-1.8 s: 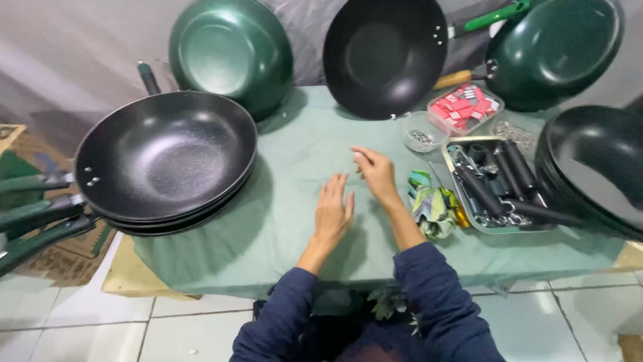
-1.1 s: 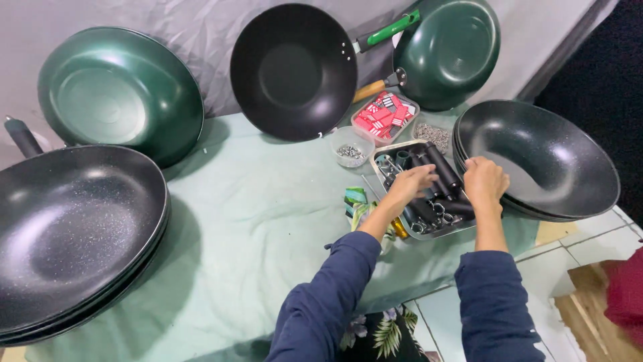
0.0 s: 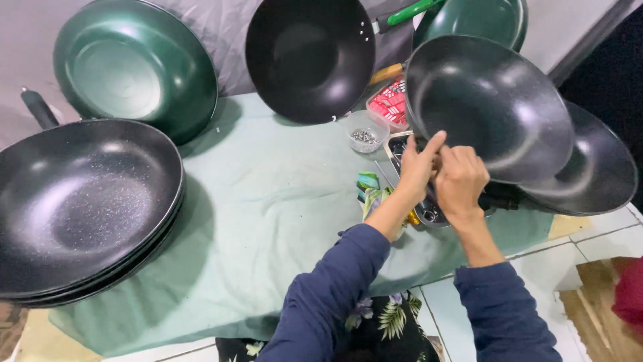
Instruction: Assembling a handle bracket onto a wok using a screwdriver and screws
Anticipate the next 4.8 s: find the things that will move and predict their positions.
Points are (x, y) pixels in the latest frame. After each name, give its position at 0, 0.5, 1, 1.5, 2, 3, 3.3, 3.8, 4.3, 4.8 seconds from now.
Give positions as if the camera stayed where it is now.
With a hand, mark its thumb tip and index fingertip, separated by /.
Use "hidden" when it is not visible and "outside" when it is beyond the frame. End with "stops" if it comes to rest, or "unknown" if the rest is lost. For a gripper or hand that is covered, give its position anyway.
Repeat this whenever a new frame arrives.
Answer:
green wok with speckled black interior: (488, 109) (308, 134) (263, 180) (245, 189) (259, 188) (246, 192) (252, 201) (243, 180) (241, 167) (241, 161)
left hand: (445, 135)/(423, 134) (306, 191)/(294, 190) (275, 224)/(269, 226) (257, 240)/(214, 222) (292, 242)/(283, 238) (230, 220)/(241, 219) (252, 245)/(263, 241) (275, 225)/(270, 214) (274, 213)/(277, 204) (264, 212)/(268, 201)
right hand: (446, 154)/(440, 154) (321, 207)/(306, 200) (281, 239)/(273, 238) (286, 240)/(281, 240) (318, 238)/(317, 223) (315, 241)/(318, 221) (344, 220)/(324, 202) (336, 196)/(309, 174) (327, 187)/(304, 164) (398, 161)/(388, 149)

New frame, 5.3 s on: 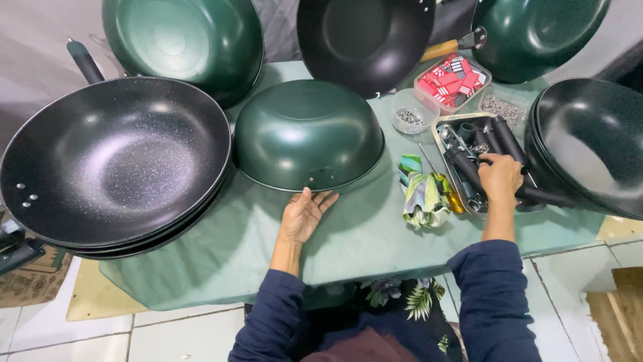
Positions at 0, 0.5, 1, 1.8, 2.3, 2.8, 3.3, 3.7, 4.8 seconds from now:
chrome handle bracket: hidden hidden hidden hidden hidden (493, 161) (468, 166) (368, 195) (332, 191)
black wok handle: (468, 173) (468, 173) (468, 173) (512, 155) (501, 152) stops
left hand: (308, 189)/(311, 184) (311, 191)/(316, 183) (310, 190)/(320, 185) (310, 190)/(317, 182) (309, 190)/(318, 184) (310, 190)/(315, 179) (311, 191)/(314, 178) (317, 193)/(320, 181) (327, 189)/(324, 177)
right hand: (483, 164)/(481, 156) (479, 150)/(474, 143) (493, 165)/(499, 156) (508, 166)/(525, 157) (488, 158)/(493, 148) (500, 148)/(504, 146) (469, 164)/(482, 149) (372, 185)/(378, 174) (342, 192)/(342, 175)

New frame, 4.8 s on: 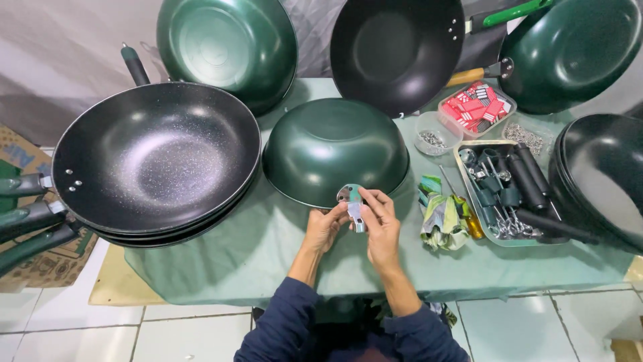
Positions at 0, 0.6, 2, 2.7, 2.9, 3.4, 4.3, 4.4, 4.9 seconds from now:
chrome handle bracket: (353, 205) (348, 208) (354, 214) stops
round clear tub of screws: (436, 135) (436, 135) (436, 135) (436, 135) (436, 135) (436, 135) (432, 133) (433, 132) (432, 158)
right hand: (363, 206)/(364, 190) (340, 233)/(347, 214) (342, 241)/(353, 220) (339, 241)/(350, 219) (340, 241)/(349, 219) (357, 245)/(358, 214) (426, 136)/(421, 129) (429, 135)/(421, 128) (436, 171)/(437, 161)

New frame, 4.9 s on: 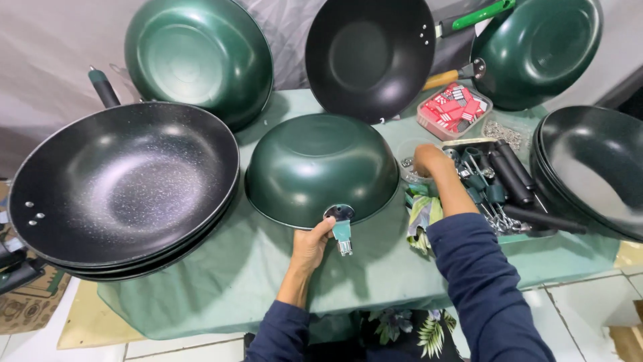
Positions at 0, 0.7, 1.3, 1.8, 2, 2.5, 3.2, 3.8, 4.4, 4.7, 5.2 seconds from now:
right hand: (421, 175)/(421, 165) (421, 171)/(424, 170) (355, 226)/(354, 221) (345, 212)/(341, 197) (345, 214)/(340, 200) (387, 240)/(378, 228) (359, 225)/(348, 218) (381, 221)/(371, 218) (403, 164)/(405, 161) (406, 161)/(410, 162) (411, 147)/(413, 148)

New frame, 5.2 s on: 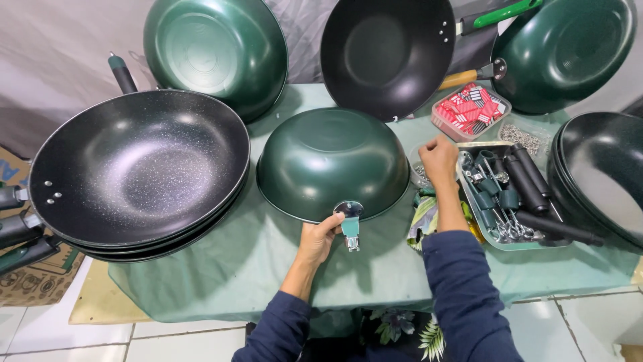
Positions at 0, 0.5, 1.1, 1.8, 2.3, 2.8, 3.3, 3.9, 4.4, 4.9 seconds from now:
right hand: (426, 146)/(429, 148) (361, 198)/(362, 191) (348, 208)/(348, 203) stops

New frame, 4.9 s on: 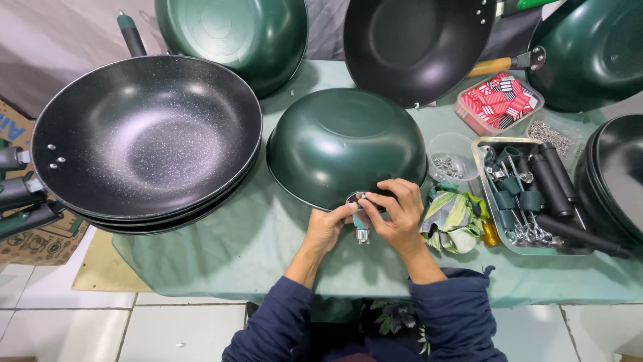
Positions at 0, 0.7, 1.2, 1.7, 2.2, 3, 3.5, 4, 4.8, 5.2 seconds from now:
right hand: (363, 198)/(368, 194) (362, 200)/(363, 192) (364, 198)/(366, 190) (359, 203)/(368, 194) (387, 201)/(367, 194) stops

